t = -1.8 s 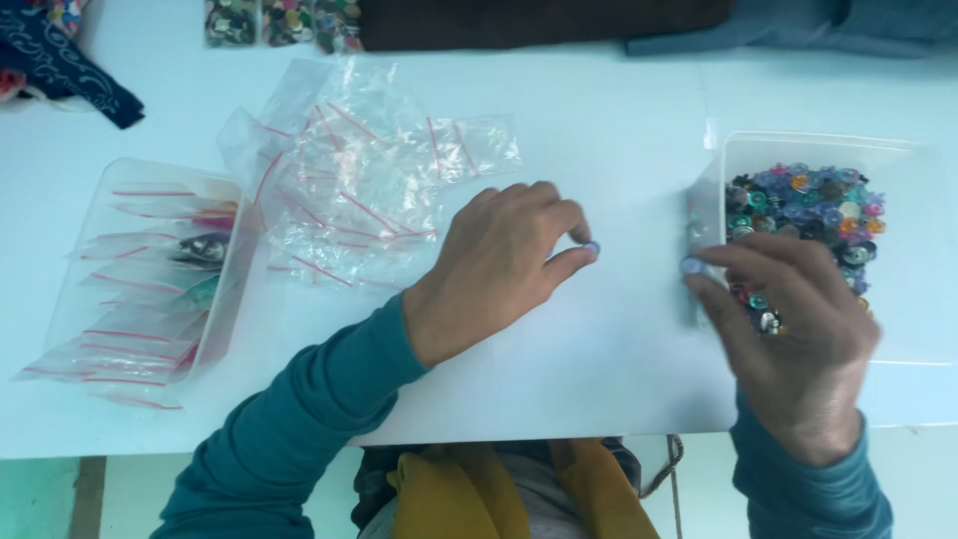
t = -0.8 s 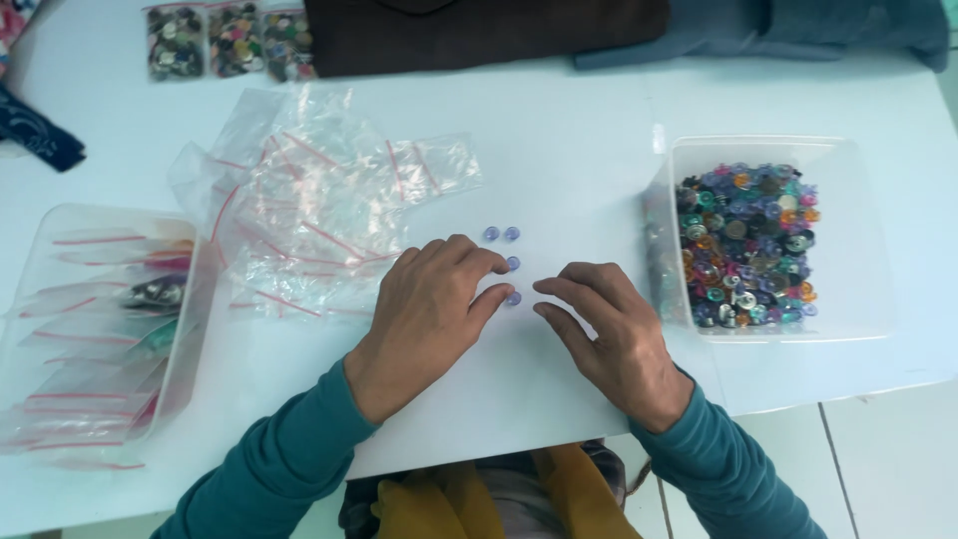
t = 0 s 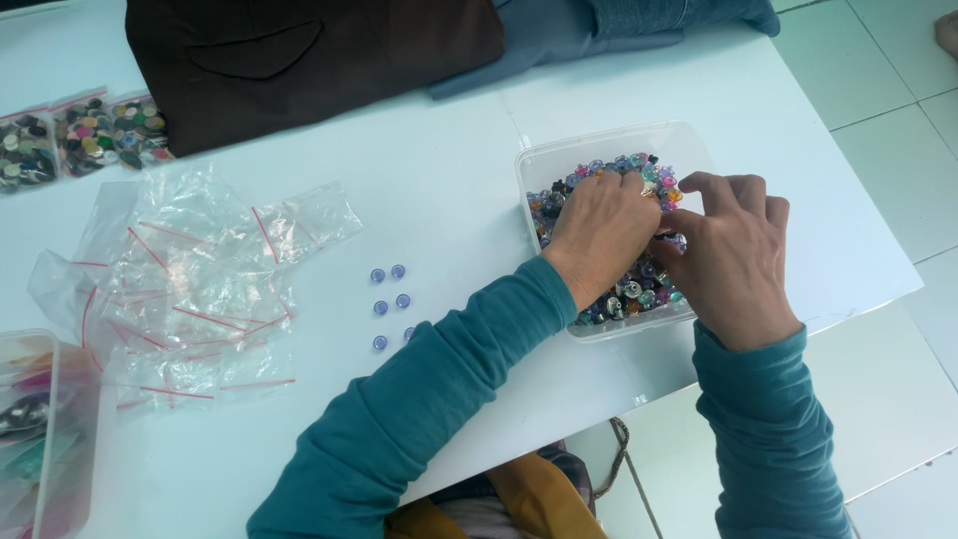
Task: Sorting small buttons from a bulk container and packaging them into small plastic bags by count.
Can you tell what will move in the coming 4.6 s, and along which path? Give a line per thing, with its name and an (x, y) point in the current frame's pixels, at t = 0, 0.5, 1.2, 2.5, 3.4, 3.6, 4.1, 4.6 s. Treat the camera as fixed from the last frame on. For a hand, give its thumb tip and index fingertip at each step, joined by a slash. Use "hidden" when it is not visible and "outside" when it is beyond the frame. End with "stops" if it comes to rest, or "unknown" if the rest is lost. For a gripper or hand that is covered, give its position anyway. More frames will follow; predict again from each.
translucent purple button: hidden hidden hidden hidden (443, 211) (376, 237) (368, 248) (361, 258)
translucent purple button: hidden hidden hidden hidden (504, 224) (388, 257) (394, 250) hidden
left hand: (638, 215)/(636, 217) (637, 219)/(638, 218) (375, 373)/(369, 360) (639, 260)/(639, 254) (457, 216)/(440, 210) (375, 243)/(371, 231) (373, 256)/(366, 254) (302, 217)/(299, 205)
right hand: (650, 250)/(658, 227) (655, 243)/(659, 222) (419, 376)/(422, 351) (659, 279)/(663, 265) (507, 227)/(515, 208) (398, 259)/(390, 248) (403, 251)/(401, 239) (363, 241)/(360, 226)

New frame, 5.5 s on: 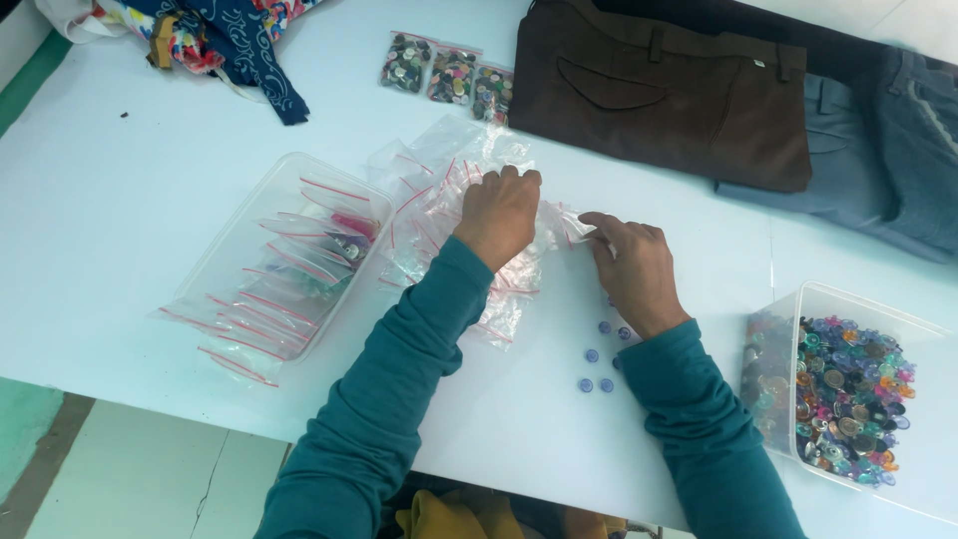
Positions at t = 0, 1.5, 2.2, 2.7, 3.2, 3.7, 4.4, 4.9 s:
translucent purple button: hidden (632, 288) (629, 286) (628, 285) (634, 271) (641, 256) hidden hidden
small clear zip bag with red seal: (569, 226) (656, 251) (657, 262) (634, 230) (633, 238) (642, 252) (637, 239) (634, 228)
left hand: (516, 214)/(529, 193) (640, 253)/(635, 250) (657, 294)/(676, 231) (628, 255)/(648, 198) (627, 266)/(646, 210) (636, 279)/(654, 224) (635, 269)/(650, 210) (633, 259)/(646, 199)
right hand: (595, 244)/(585, 221) (653, 273)/(677, 250) (654, 271)/(660, 283) (632, 278)/(641, 268) (625, 275)/(629, 265) (659, 261)/(664, 239) (663, 260)/(662, 247) (609, 303)/(605, 289)

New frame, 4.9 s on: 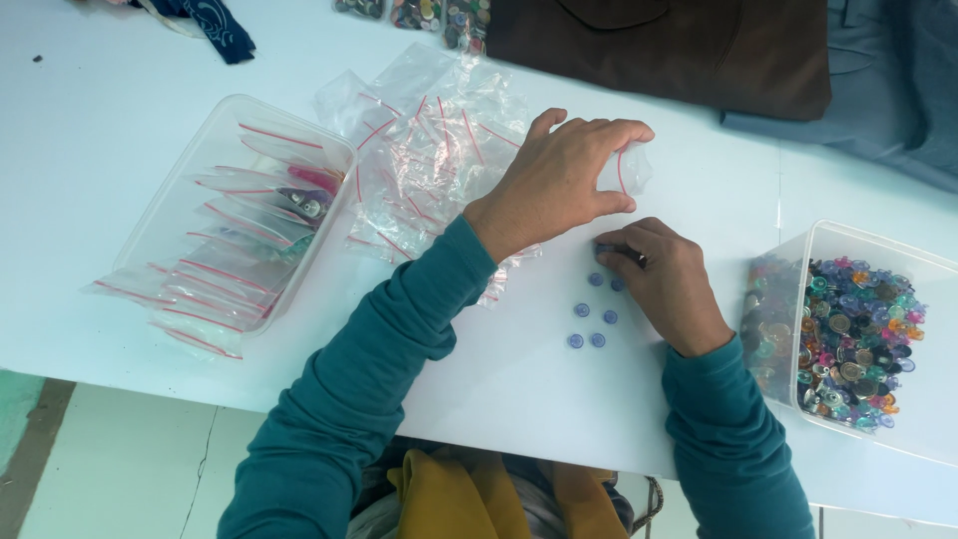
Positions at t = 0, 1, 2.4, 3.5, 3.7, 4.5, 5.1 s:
translucent purple button: (581, 310) (581, 310) (581, 310) (581, 310) (581, 310) (578, 305) (668, 230)
translucent purple button: (603, 249) (652, 202) hidden hidden hidden hidden hidden
small clear zip bag with red seal: (633, 169) (636, 197) (631, 173) (639, 206) (642, 212) (630, 178) (638, 196)
left hand: (631, 204)/(647, 133) (630, 231)/(650, 167) (626, 211)/(641, 149) (635, 242)/(655, 182) (643, 252)/(657, 204) (632, 220)/(645, 152) (636, 237)/(651, 168)
right hand: (605, 254)/(600, 239) (660, 208)/(658, 181) (582, 284)/(575, 268) (655, 222)/(658, 197) (654, 220)/(668, 191) (576, 318)/(570, 306) (661, 238)/(667, 223)

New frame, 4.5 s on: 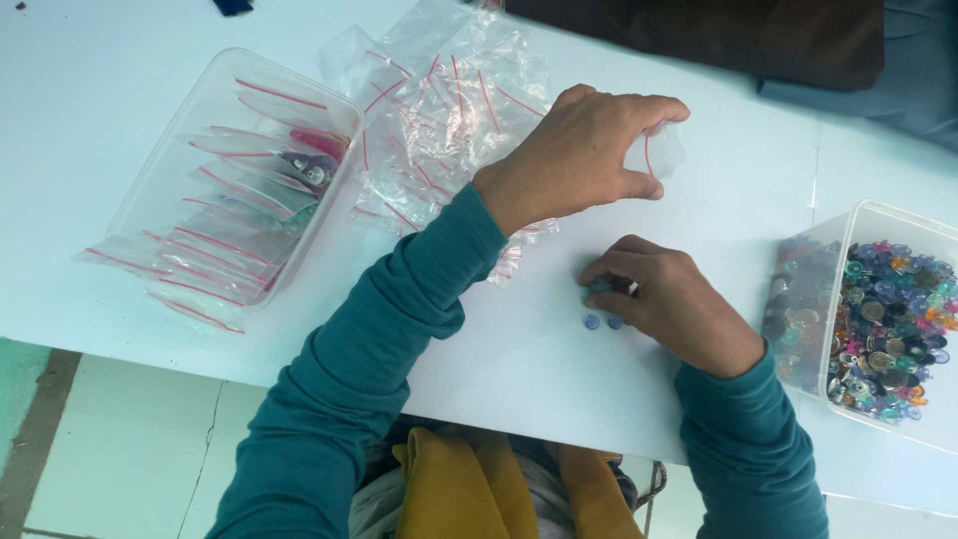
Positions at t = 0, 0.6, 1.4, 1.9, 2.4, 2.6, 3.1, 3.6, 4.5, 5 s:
translucent purple button: (596, 287) (700, 210) (689, 200) hidden hidden hidden hidden hidden hidden hidden
translucent purple button: (591, 322) (591, 322) (591, 322) (591, 322) (591, 322) (618, 286) (705, 167) hidden hidden hidden
small clear zip bag with red seal: (660, 151) (666, 172) (668, 192) (671, 193) (670, 180) (672, 179) (664, 174) (661, 172) (667, 155) (692, 140)
left hand: (660, 198)/(678, 122) (662, 217)/(683, 140) (662, 229)/(692, 162) (663, 229)/(693, 159) (660, 218)/(685, 155) (661, 217)/(688, 153) (657, 214)/(683, 140) (658, 212)/(681, 151) (697, 181)/(677, 92) (650, 187)/(670, 136)
right hand: (593, 301)/(587, 288) (691, 219)/(699, 202) (683, 212)/(693, 182) (705, 197)/(719, 171) (587, 346)/(590, 306) (546, 380)/(535, 359) (700, 173)/(700, 152) (677, 189)/(677, 162) (616, 208)/(627, 194) (670, 192)/(682, 157)

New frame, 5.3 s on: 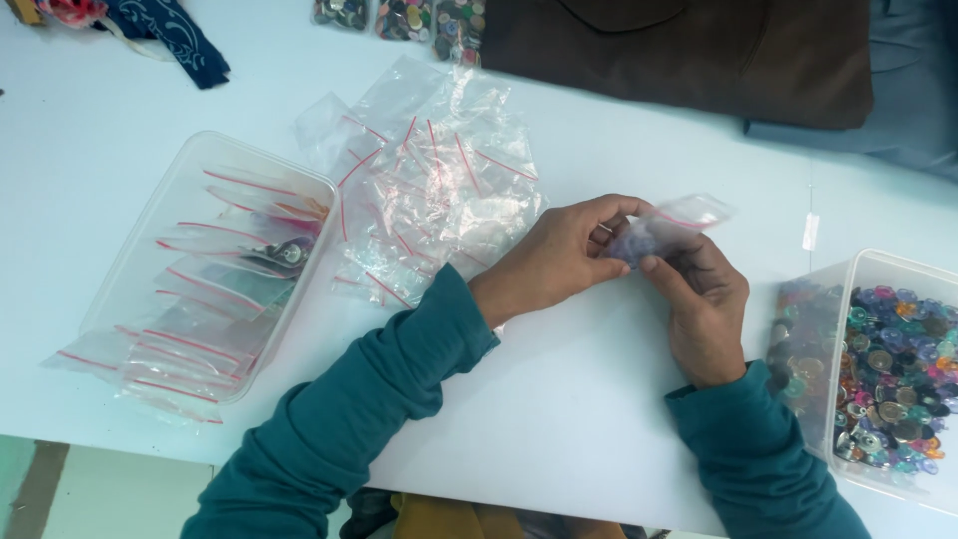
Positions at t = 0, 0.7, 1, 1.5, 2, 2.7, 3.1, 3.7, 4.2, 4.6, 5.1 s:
small clear zip bag with red seal: (663, 229) (662, 238) (669, 229) (676, 253) (678, 242) (665, 226) (672, 229) (674, 241) (670, 251) (678, 258) (684, 251)
left hand: (627, 269)/(650, 211) (630, 245)/(625, 244) (640, 251)/(640, 230) (644, 249)/(634, 251) (640, 259)/(624, 262) (643, 245)/(630, 251) (660, 258)/(646, 259) (657, 269)/(640, 268) (663, 280)/(641, 282) (664, 282)/(636, 283) (673, 283)/(643, 286)
right hand: (639, 258)/(645, 244) (641, 254)/(642, 254) (651, 253)/(648, 258) (644, 263)/(644, 260) (651, 255)/(648, 259) (656, 254)/(651, 257) (664, 252)/(658, 255) (663, 258)/(658, 261) (715, 240)/(697, 242) (685, 243)/(677, 247) (673, 250)/(670, 250)

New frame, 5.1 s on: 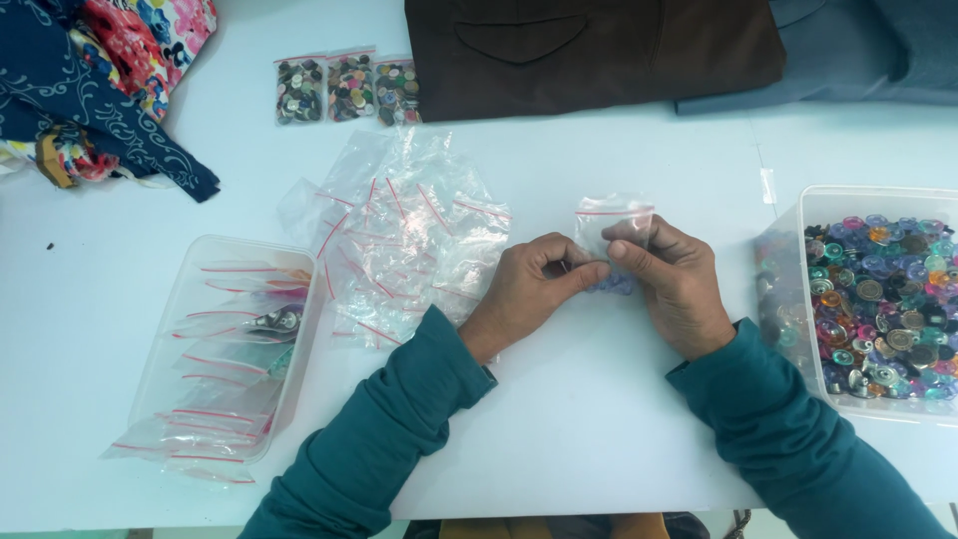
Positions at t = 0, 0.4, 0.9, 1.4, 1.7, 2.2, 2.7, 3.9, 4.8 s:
small clear zip bag with red seal: (612, 240) (604, 228) (591, 245) (599, 249) (600, 253) (601, 248) (611, 261) (596, 254) (599, 251)
left hand: (610, 271)/(590, 280) (599, 253)/(590, 264) (590, 240)/(589, 233) (594, 250)/(588, 255) (604, 254)/(597, 262) (589, 247)/(589, 248) (605, 259)/(605, 248) (586, 238)/(595, 234) (565, 241)/(581, 239)
right hand: (599, 241)/(600, 241) (606, 245)/(603, 243) (596, 260)/(593, 259) (621, 241)/(616, 246) (609, 248)/(609, 250) (614, 244)/(616, 247) (619, 244)/(613, 247) (563, 282)/(565, 275) (585, 270)/(581, 261)

